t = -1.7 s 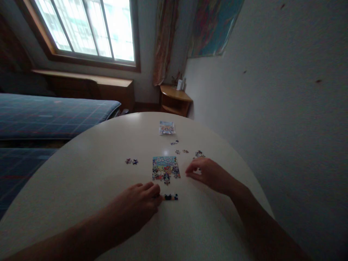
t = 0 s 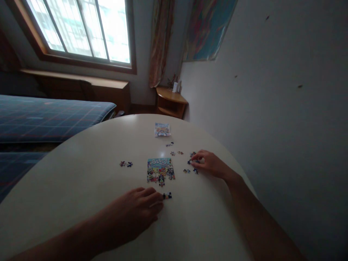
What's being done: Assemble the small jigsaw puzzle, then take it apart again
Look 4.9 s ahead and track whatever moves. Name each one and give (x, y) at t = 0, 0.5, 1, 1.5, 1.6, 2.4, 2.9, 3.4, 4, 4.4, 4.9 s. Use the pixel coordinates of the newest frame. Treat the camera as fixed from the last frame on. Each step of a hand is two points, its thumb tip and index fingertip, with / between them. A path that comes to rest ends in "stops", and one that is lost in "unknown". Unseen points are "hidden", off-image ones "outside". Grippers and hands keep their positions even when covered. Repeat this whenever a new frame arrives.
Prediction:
reddish puzzle piece: (123, 164) (123, 164) (122, 164) hidden hidden hidden (140, 155) stops
dark blue puzzle piece: (129, 165) (129, 165) (129, 165) (133, 164) (133, 164) (133, 164) (133, 164) (137, 160) (138, 160) (139, 161) (141, 163)
orange-brown puzzle piece: (180, 153) (180, 153) (180, 153) (180, 153) (180, 153) (180, 153) (180, 153) (180, 153) (181, 152) (185, 155) (185, 158)
left hand: (155, 215)/(161, 213) (157, 216)/(162, 212) (126, 163)/(128, 163) (132, 159)/(137, 160) (135, 158)/(139, 159) (137, 169)/(141, 156) (133, 164)/(135, 157) (136, 160)/(136, 160) (138, 162)/(139, 155) (136, 161)/(140, 158) (137, 162)/(139, 161)
right hand: (192, 164)/(191, 161) (191, 164)/(192, 162) (192, 160)/(190, 159) (202, 156)/(199, 154) (199, 157)/(197, 155) (200, 159)/(198, 160) (199, 171)/(199, 169) (191, 164)/(189, 159) (181, 163)/(180, 152) (188, 158)/(185, 155) (192, 162)/(192, 153)

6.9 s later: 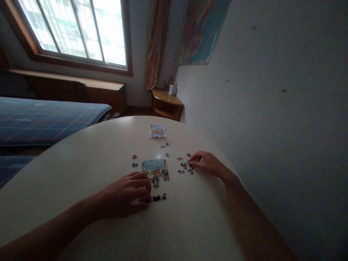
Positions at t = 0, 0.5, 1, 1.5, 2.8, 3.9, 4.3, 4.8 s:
left hand: (148, 204)/(149, 203) (148, 203)/(151, 203) (148, 201)/(151, 203) (150, 203)/(152, 203) (151, 204)/(153, 205) (139, 182)/(139, 184) (139, 207)/(140, 195) (139, 195)/(136, 192)
right hand: (190, 163)/(190, 162) (185, 168)/(186, 165) (188, 163)/(185, 164) (185, 166)/(185, 166) (179, 161)/(179, 160) (179, 160)/(178, 160) (161, 199)/(161, 190) (154, 201)/(155, 196)

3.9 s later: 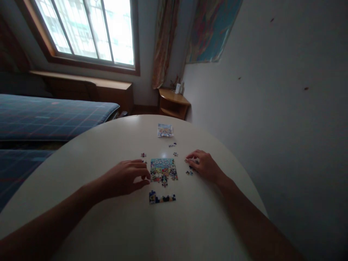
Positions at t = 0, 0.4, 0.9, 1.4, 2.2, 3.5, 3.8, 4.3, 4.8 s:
joined strip of puzzle edge pieces: (162, 199) (162, 199) (158, 196) stops
pale multicolored puzzle piece: (171, 146) (171, 146) (171, 146) (171, 146) (171, 146) (171, 146) (171, 149) (159, 169) (162, 169)
left hand: (148, 181)/(149, 182) (149, 205)/(149, 194) (148, 194)/(145, 190) (144, 163)/(144, 162) (143, 164)/(144, 163) (142, 164)/(144, 163) (142, 164)/(144, 164) (157, 171)/(159, 168) (160, 173)/(161, 171)
right hand: (187, 160)/(186, 160) (170, 199)/(170, 189) (163, 200)/(164, 195) (194, 159)/(194, 161) (198, 158)/(196, 156) (171, 147)/(171, 146) (171, 149)/(171, 149) (160, 169)/(160, 169) (163, 170)/(167, 168)

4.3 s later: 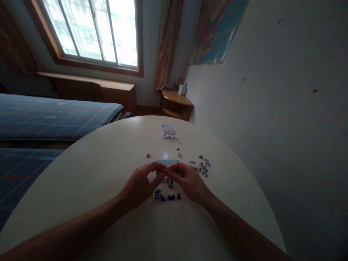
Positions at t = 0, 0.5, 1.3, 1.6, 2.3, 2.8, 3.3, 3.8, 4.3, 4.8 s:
pale multicolored puzzle piece: (165, 170) (169, 171) (168, 171) (167, 173) (159, 183) (158, 183) (158, 184) (158, 182) hidden hidden
left hand: (163, 173)/(164, 169) (166, 175)/(168, 173) (165, 177)/(166, 175) (163, 175)/(164, 177) (154, 183)/(156, 186) (151, 183)/(154, 185) (154, 186)/(155, 186) (153, 187)/(156, 186) (155, 187)/(155, 189) (154, 188)/(156, 191)
right hand: (166, 171)/(165, 171) (170, 172)/(173, 170) (169, 172)/(169, 170) (167, 173)/(168, 171) (163, 193)/(161, 189) (163, 195)/(162, 193) (162, 193)/(162, 189) (162, 193)/(162, 194) (160, 200)/(162, 198) (159, 203)/(163, 201)

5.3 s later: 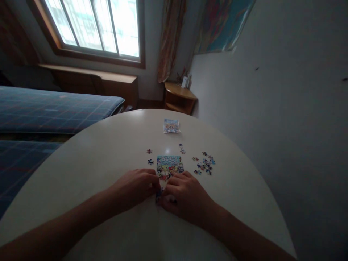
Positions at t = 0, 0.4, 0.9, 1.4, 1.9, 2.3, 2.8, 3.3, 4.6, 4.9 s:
white and blue patterned puzzle piece: (183, 152) (182, 152) (187, 157) (188, 159) (188, 159) (188, 159) (188, 160) (177, 161) (164, 175) (164, 175)
left hand: (153, 188)/(158, 193) (156, 189)/(159, 193) (151, 173)/(152, 173) (148, 167)/(150, 162) (148, 168)/(151, 163) (149, 168)/(151, 164) (149, 167)/(151, 164) (160, 169)/(161, 167) (164, 179)/(165, 180) (165, 180)/(164, 181)
right hand: (159, 203)/(164, 197) (184, 157)/(181, 150) (189, 160)/(187, 157) (188, 161)/(188, 158) (188, 161)/(189, 159) (188, 160)/(187, 158) (188, 162)/(187, 160) (178, 161)/(176, 159) (169, 177)/(164, 176) (166, 175)/(164, 172)

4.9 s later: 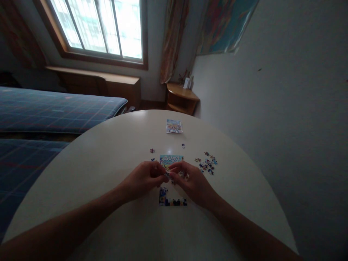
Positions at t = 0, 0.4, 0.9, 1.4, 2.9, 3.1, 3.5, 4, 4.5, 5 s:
white and blue patterned puzzle piece: (167, 173) (167, 174) (167, 174) (166, 174) (163, 183) stops
left hand: (168, 178)/(167, 179) (165, 178)/(166, 179) (167, 176)/(165, 178) (171, 177)/(166, 183) (158, 196)/(153, 189) (158, 196)/(152, 189) (156, 186)/(151, 181) (154, 177)/(155, 176) (157, 179)/(158, 180) (152, 169)/(153, 168)
right hand: (169, 173)/(167, 171) (168, 174)/(166, 173) (169, 175)/(168, 172) (166, 175)/(166, 173) (167, 189)/(163, 183) (168, 211)/(163, 184) (168, 210)/(163, 185) (168, 209)/(163, 185) (168, 210)/(162, 185) (170, 205)/(167, 178)

